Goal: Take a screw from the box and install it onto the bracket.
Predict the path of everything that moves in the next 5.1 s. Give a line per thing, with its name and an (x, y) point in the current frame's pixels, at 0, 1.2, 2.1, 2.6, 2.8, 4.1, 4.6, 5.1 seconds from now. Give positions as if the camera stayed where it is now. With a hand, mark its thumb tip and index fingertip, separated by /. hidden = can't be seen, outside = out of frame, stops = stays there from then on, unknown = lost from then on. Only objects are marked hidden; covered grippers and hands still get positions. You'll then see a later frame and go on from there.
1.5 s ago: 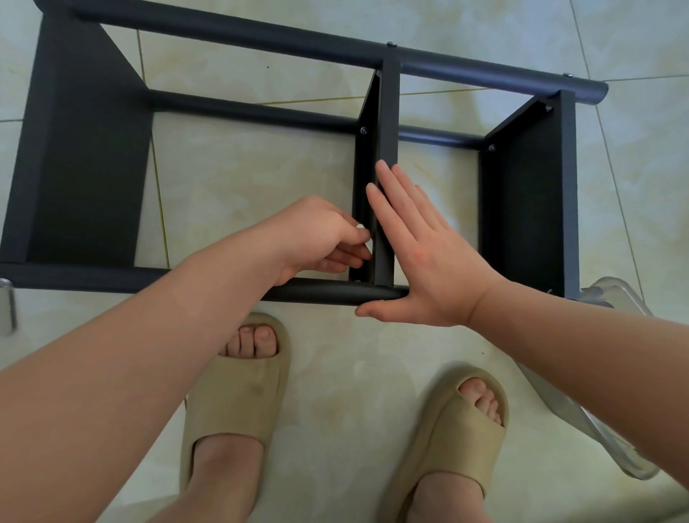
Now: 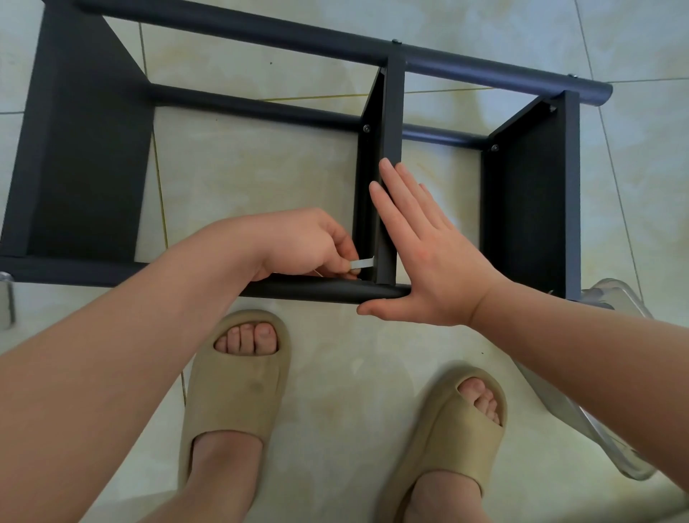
small silver wrench: (360, 264) (367, 228) (365, 242) (363, 252) (361, 255) (366, 246) (369, 229) (370, 238)
left hand: (345, 269)/(355, 275) (368, 219)/(366, 220) (363, 236)/(365, 243) (348, 248)/(356, 253) (347, 253)/(355, 259) (370, 239)/(367, 229) (369, 227)/(368, 222) (367, 231)/(368, 234)

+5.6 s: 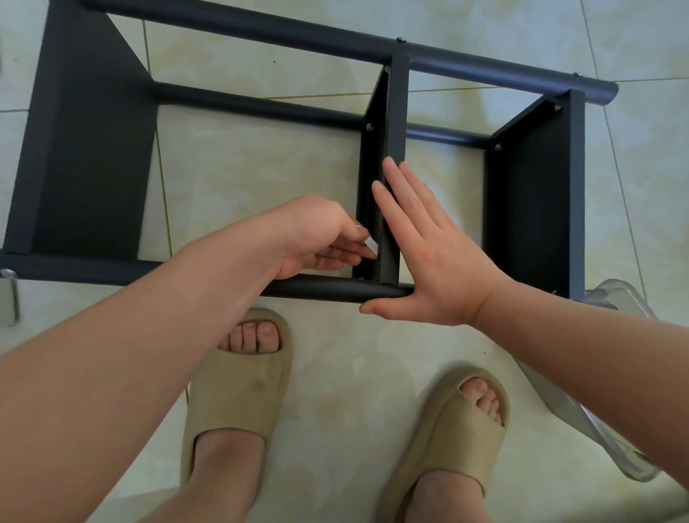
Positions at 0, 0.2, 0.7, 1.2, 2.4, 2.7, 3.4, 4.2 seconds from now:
small silver wrench: (369, 242) (366, 247) (362, 259) (359, 257) (373, 232) (371, 240) (366, 249) (363, 266)
left hand: (365, 234)/(368, 238) (356, 240)/(362, 243) (348, 261)/(358, 264) (348, 263)/(357, 256) (372, 222)/(373, 227) (370, 230)/(372, 239) (357, 239)/(361, 250) (350, 272)/(353, 279)

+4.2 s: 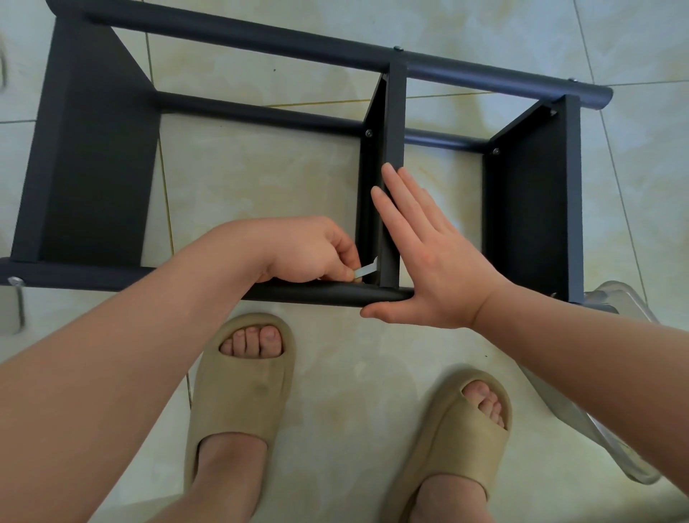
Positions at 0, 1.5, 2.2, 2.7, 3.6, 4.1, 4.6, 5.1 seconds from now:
black metal shelf rack: (329, 180) (281, 195) (273, 393) (403, 507) (410, 491) (410, 483) stops
small silver wrench: (364, 271) outside (301, 376) (434, 496) (455, 471) (468, 448) (469, 446) (460, 447)
left hand: (351, 277)/(354, 284) outside/(238, 1) (245, 390)/(254, 393) (388, 513)/(387, 496) (434, 456)/(447, 464) (470, 430)/(463, 427) (474, 433)/(466, 436) (447, 426)/(449, 435)
right hand: (357, 303)/(377, 189) (442, 99)/(450, 87) (437, 467)/(447, 406) outside/(554, 466) outside/(543, 375) outside/(533, 373) outside/(534, 375) outside/(533, 375)

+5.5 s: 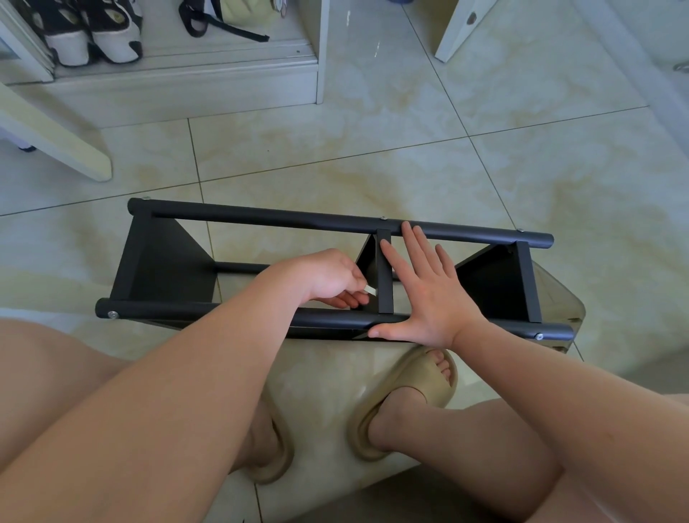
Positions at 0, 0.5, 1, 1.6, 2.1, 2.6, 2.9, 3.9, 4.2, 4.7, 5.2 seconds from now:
small silver wrench: (369, 290) (368, 300) (358, 295) (371, 287) (371, 278) (372, 280) (371, 283) (369, 302) (356, 296) (371, 289) (371, 281)
left hand: (362, 282)/(365, 290) (361, 300)/(364, 304) (347, 292)/(353, 295) (367, 273)/(369, 272) (370, 263)/(370, 268) (370, 274)/(367, 280) (365, 275)/(365, 280) (361, 302)/(364, 301) (346, 291)/(350, 297) (365, 276)/(368, 279) (367, 267)/(368, 272)

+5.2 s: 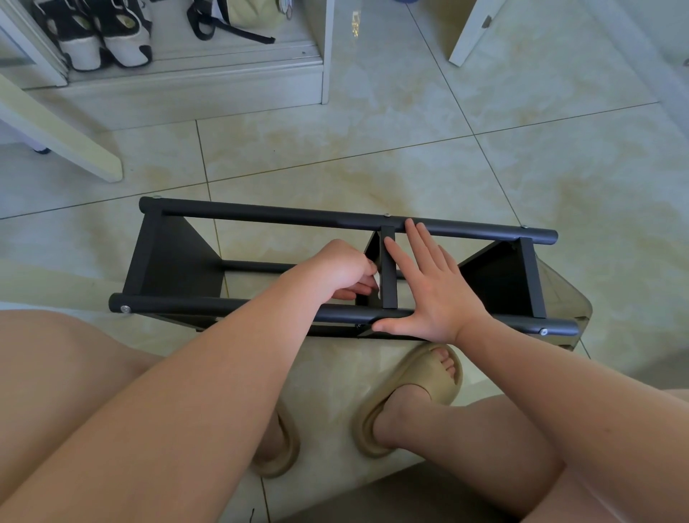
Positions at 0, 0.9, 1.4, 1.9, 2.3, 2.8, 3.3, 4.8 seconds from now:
small silver wrench: (376, 278) (373, 282) (370, 291) (371, 299) (364, 292) (373, 284) (376, 273) (372, 289)
left hand: (372, 264)/(373, 269) (363, 274)/(367, 279) (359, 286)/(367, 293) (361, 299)/(365, 299) (349, 287)/(359, 291) (373, 267)/(371, 271) (372, 260)/(372, 264) (364, 284)/(367, 290)

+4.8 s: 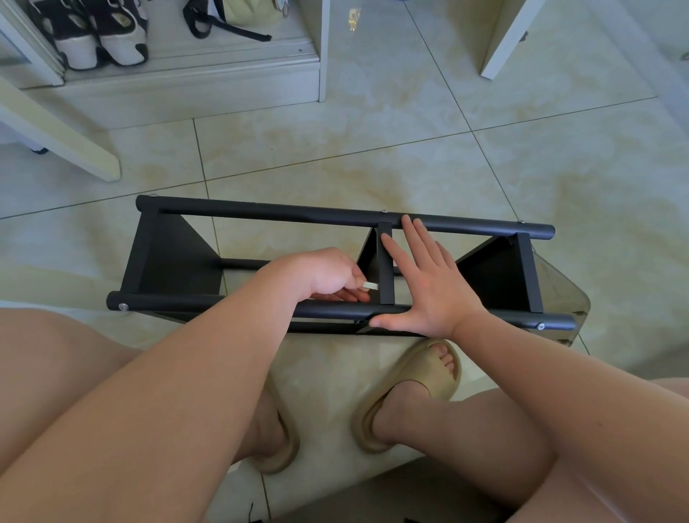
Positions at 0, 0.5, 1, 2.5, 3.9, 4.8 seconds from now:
black metal shelf rack: (344, 274) (346, 273) (342, 271) (318, 207) (307, 202) (308, 200)
small silver wrench: (369, 285) (371, 294) (363, 201) (321, 237) (333, 237) (335, 230)
left hand: (361, 280)/(364, 286) (363, 293)/(366, 295) (337, 203)/(339, 206) (297, 244)/(302, 239) (331, 234)/(333, 235) (338, 227)/(338, 231)
right hand: (367, 318)/(385, 232) (369, 318)/(386, 233) (381, 270)/(392, 202) (371, 257)/(376, 251) (334, 264)/(341, 211) (334, 264)/(341, 210)

